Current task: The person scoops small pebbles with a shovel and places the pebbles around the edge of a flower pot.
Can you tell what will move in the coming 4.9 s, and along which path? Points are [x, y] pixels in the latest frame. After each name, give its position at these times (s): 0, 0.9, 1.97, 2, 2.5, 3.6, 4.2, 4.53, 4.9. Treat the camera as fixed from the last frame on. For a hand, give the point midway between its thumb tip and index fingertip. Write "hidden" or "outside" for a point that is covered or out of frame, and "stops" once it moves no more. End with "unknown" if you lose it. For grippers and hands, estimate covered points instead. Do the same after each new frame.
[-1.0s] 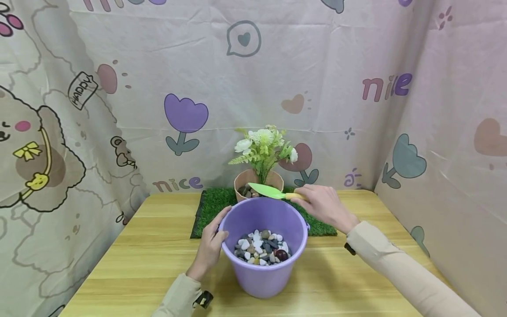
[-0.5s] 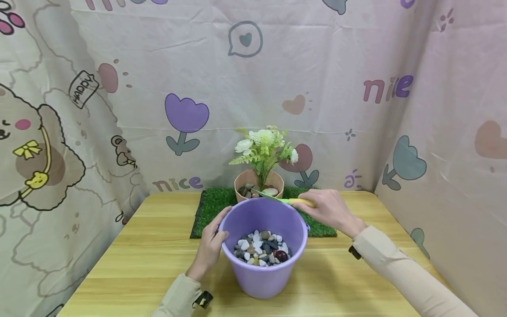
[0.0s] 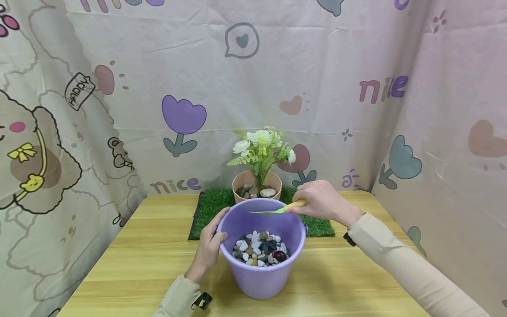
green toy shovel with yellow handle: [279, 210] [285, 249] [280, 239] [279, 239] [263, 237] [274, 234] [271, 231] [272, 226] [276, 233]
dark red glossy pebble: [279, 256] [279, 256] [279, 256] [279, 256] hidden [256, 231] [250, 233] stops
right hand: [289, 213] [286, 236] [286, 227] [286, 227] [274, 230] [283, 229] [279, 226] [280, 224] [283, 224]

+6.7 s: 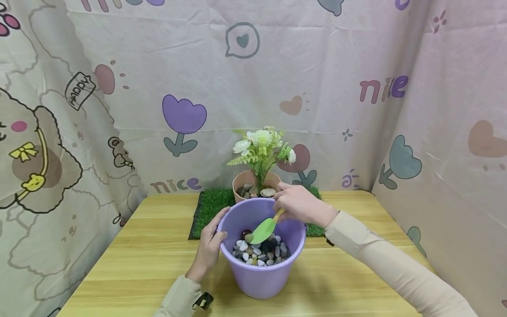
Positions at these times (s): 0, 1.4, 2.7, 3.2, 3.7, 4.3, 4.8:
green toy shovel with yellow handle: [267, 227] [261, 225] [271, 212] [275, 197] [278, 191] [277, 191] [275, 188]
dark red glossy pebble: [246, 234] [239, 228] [247, 211] [255, 193] [263, 188] [260, 191] [252, 196]
right hand: [273, 222] [270, 220] [285, 212] [289, 198] [288, 192] [283, 191] [283, 188]

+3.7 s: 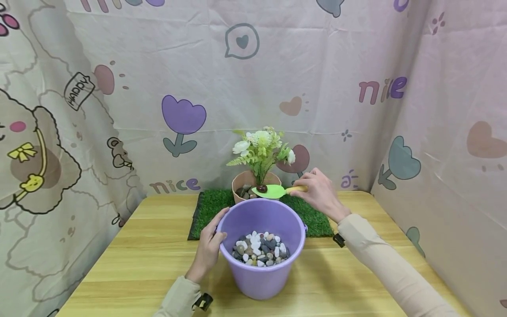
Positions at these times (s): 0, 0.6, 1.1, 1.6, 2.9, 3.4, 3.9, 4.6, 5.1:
green toy shovel with yellow handle: [277, 191] [277, 192] [274, 188] [277, 189] [301, 199] [321, 211] [332, 217] [344, 224] [345, 224]
dark red glossy pebble: [262, 188] [260, 191] [251, 196] hidden hidden hidden hidden hidden hidden
right hand: [287, 192] [282, 192] [282, 188] [287, 190] [315, 212] [332, 229] [344, 236] [352, 241] [349, 243]

